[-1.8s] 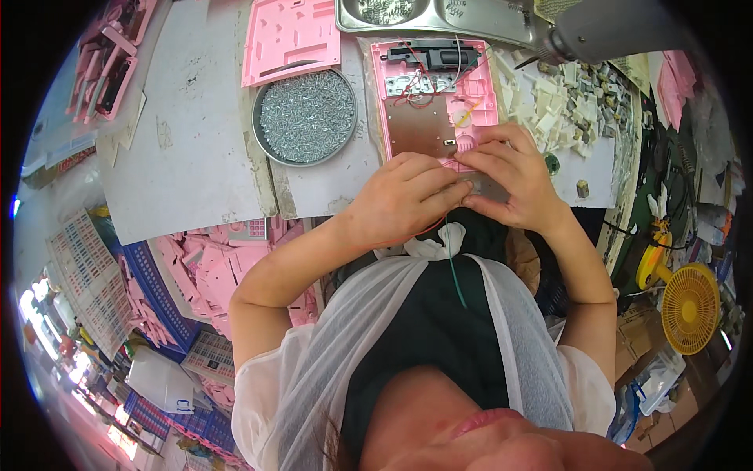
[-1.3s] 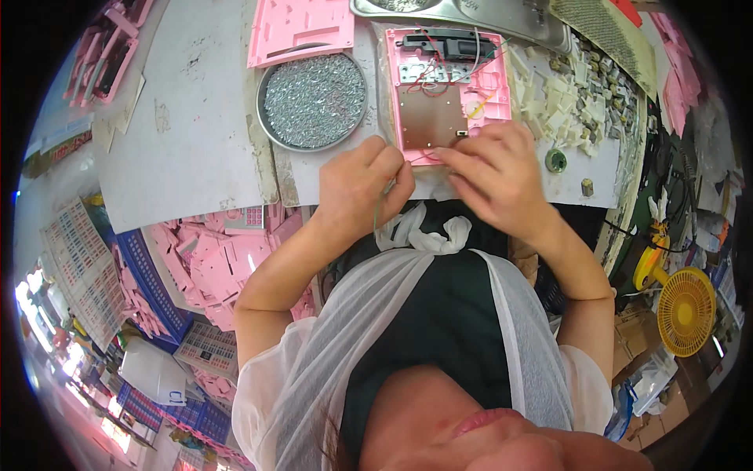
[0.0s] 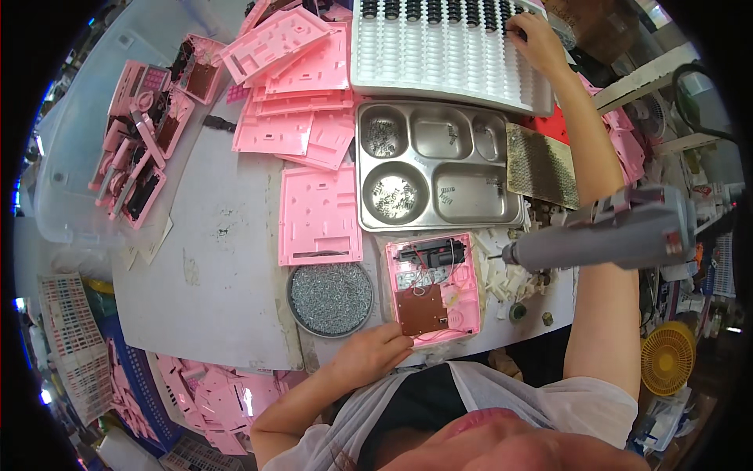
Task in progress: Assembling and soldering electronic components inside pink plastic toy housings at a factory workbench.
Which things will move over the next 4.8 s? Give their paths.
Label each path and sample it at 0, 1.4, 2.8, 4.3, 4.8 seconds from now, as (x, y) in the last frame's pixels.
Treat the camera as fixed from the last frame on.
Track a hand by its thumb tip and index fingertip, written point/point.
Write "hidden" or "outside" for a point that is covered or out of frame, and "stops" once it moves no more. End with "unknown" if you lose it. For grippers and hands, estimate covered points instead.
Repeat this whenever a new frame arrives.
white plastic latch: hidden hidden (505, 241) (481, 350) (487, 358)
left hand: (408, 354)/(409, 345) (402, 351)/(402, 342) (444, 200)/(440, 194) (450, 342)/(456, 349) (452, 353)/(461, 359)
right hand: (512, 32)/(511, 25) outside (504, 249)/(507, 241) (472, 363)/(454, 342) (476, 366)/(459, 351)

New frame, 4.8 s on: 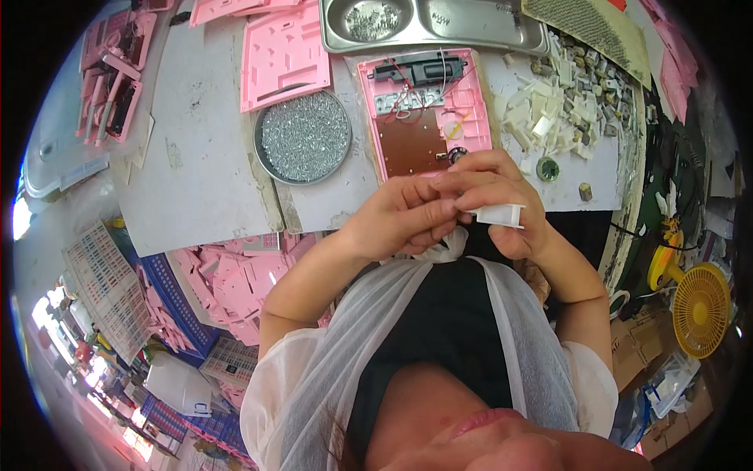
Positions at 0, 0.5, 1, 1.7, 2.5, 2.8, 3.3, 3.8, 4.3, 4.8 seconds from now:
white plastic latch: (499, 215) (488, 213) (525, 158) (471, 130) (459, 137) stops
small metal solenoid: hidden hidden hidden hidden hidden (552, 72) (518, 130) (509, 148) (568, 88) (602, 109)
left hand: (451, 203)/(466, 215) (453, 199)/(469, 207) (465, 150)/(454, 141) (434, 160)/(441, 149) (423, 173)/(441, 157) (434, 170)/(445, 155) (501, 138)/(483, 122) (441, 27)/(435, 22) outside outside
right hand: (483, 226)/(458, 200) (474, 227)/(446, 199) (526, 177)/(518, 147) (489, 140)/(481, 118) (551, 79)/(553, 63) (550, 76)/(552, 62) (508, 137)/(511, 104) (524, 150)/(523, 147) (576, 105)/(572, 82) (612, 122)/(610, 106)

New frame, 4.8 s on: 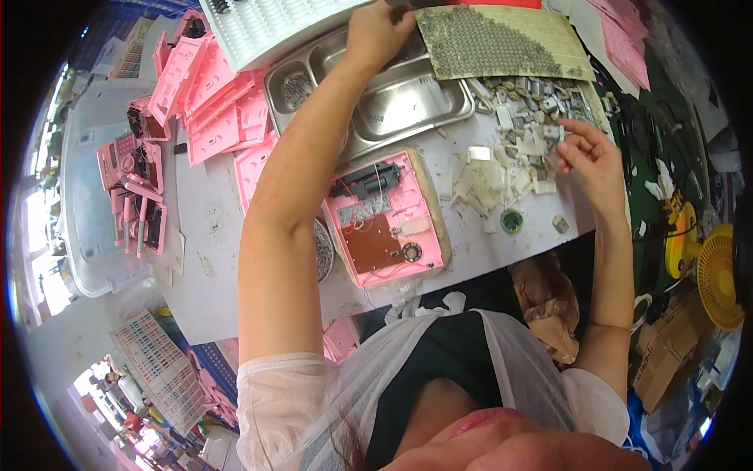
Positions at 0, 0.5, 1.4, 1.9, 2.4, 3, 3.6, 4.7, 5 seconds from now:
small metal solenoid: (552, 133) (532, 208) (443, 260) (435, 276) (422, 283) (423, 276) (458, 229) (410, 193) (397, 203)
thin red lead wire: hidden hidden (361, 211) (361, 211) (361, 211) (361, 211) hidden hidden (372, 176)
small metal plunger pin: hidden hidden (433, 271) (427, 279) (413, 277) (414, 277) hidden hidden hidden
left hand: (408, 15)/(405, 13) (314, 205)/(315, 192) (431, 281)/(418, 257) (426, 283)/(411, 267) (412, 281)/(402, 278) (408, 280)/(400, 275) (386, 208)/(378, 201) (373, 196)/(368, 189) (372, 192)/(365, 180)
right hand: (564, 143)/(559, 126) (541, 218)/(540, 212) (450, 276)/(440, 237) (441, 281)/(432, 249) (427, 288)/(422, 275) (428, 281)/(420, 268) (465, 241)/(460, 215) (421, 195)/(418, 179) (388, 205)/(384, 193)

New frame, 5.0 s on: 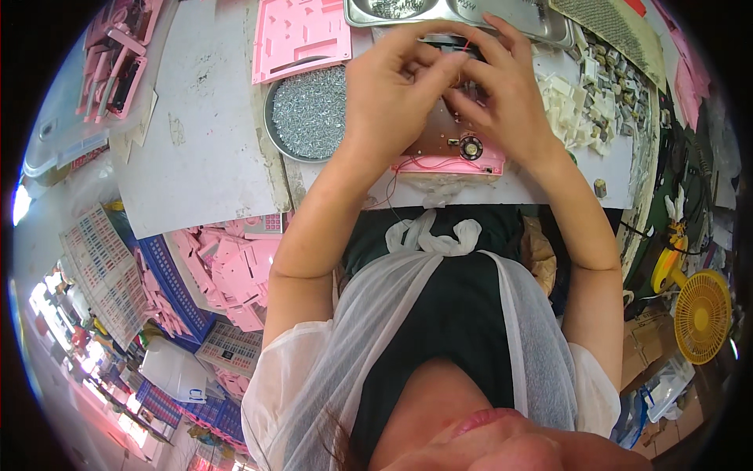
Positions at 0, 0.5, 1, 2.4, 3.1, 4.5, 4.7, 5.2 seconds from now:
black-handled soldering iron: hidden hidden hidden hidden hidden (575, 162) (575, 159) (582, 148)
small metal solenoid: (473, 89) hidden hidden hidden (490, 88) stops
thin red lead wire: (466, 46) (466, 57) (437, 55) (453, 58) hidden (438, 49) (438, 49) (453, 63)
left hand: (458, 63)/(451, 48) (453, 95)/(448, 76) (432, 90)/(430, 81) (469, 113)/(482, 89) (480, 114)/(477, 106) (469, 120)/(476, 109) (467, 124)/(474, 112) (442, 112)/(442, 102)
right hand: (454, 90)/(457, 75) (476, 89)/(473, 79) (474, 96)/(472, 85) (490, 131)/(488, 120) (708, 211)/(704, 217) (571, 168)/(584, 153) (573, 168)/(585, 153) (584, 161)/(597, 144)

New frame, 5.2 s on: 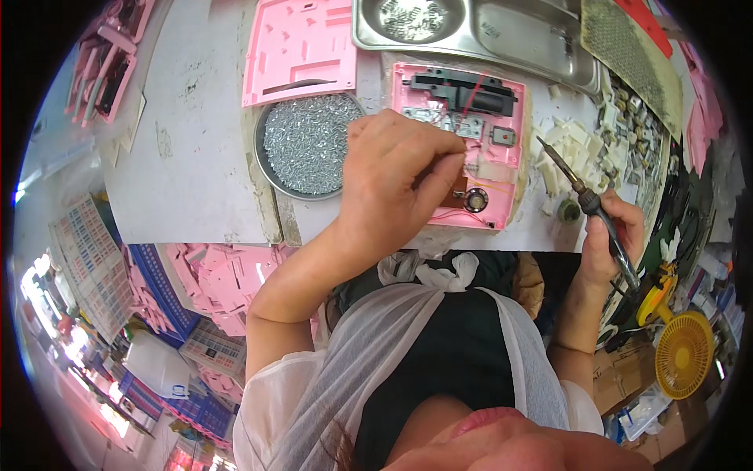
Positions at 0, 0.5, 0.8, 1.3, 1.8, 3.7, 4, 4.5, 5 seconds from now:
black-handled soldering iron: (591, 205) (581, 212) (570, 214) (566, 210) (565, 210) (572, 202) (567, 200) (586, 207) (592, 211)
thin red lead wire: (471, 101) (493, 128) (503, 142) (504, 143) (504, 141) hidden hidden hidden hidden
left hand: (453, 161)/(456, 154) (493, 150)/(495, 141) (496, 149)/(494, 141) (496, 148)/(498, 134) (495, 145)/(499, 135) (496, 140)/(499, 131) (496, 139)/(498, 130) (497, 139)/(496, 131) (497, 144)/(491, 131)
right hand: (591, 220)/(606, 202) (578, 223)/(593, 208) (564, 225)/(581, 211) (560, 222)/(578, 207) (559, 221)/(577, 207) (562, 211)/(581, 198) (559, 209)/(577, 198) (577, 216)/(597, 205) (583, 220)/(604, 208)

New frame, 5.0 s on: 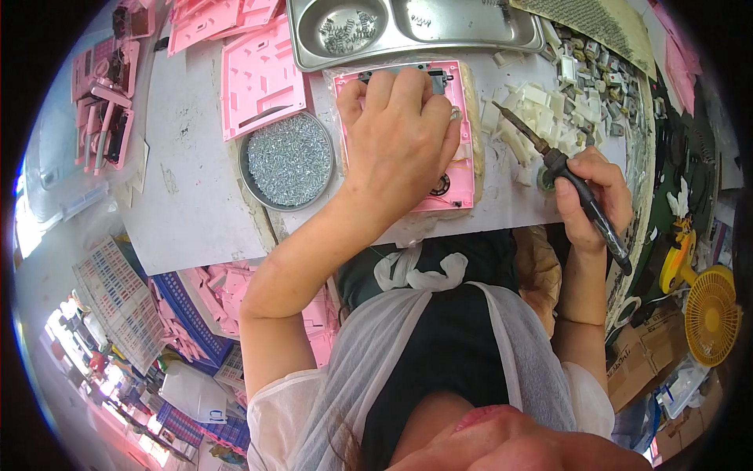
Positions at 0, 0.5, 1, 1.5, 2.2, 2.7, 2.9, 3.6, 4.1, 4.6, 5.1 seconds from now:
black-handled soldering iron: (562, 168) (547, 140) (477, 92) (485, 81) (478, 69) (510, 96) (530, 145) (499, 151) (498, 149) (495, 146) (498, 140)
left hand: (448, 125)/(437, 114) (383, 124)/(375, 116) (429, 119)/(414, 116) (430, 120)/(427, 109) (421, 111)/(418, 109) (408, 111)/(401, 107) (406, 109)/(398, 106) (402, 113)/(396, 108) (402, 107)/(393, 108) stops
right hand: (555, 180)/(574, 163) (540, 152)/(557, 123) (446, 108)/(448, 58) (447, 94)/(458, 43) (436, 105)/(454, 32) (477, 127)/(502, 75) (522, 159)/(536, 128) (489, 166)/(502, 140) (486, 163)/(497, 139) (488, 159)/(497, 135) (488, 152)/(496, 128)

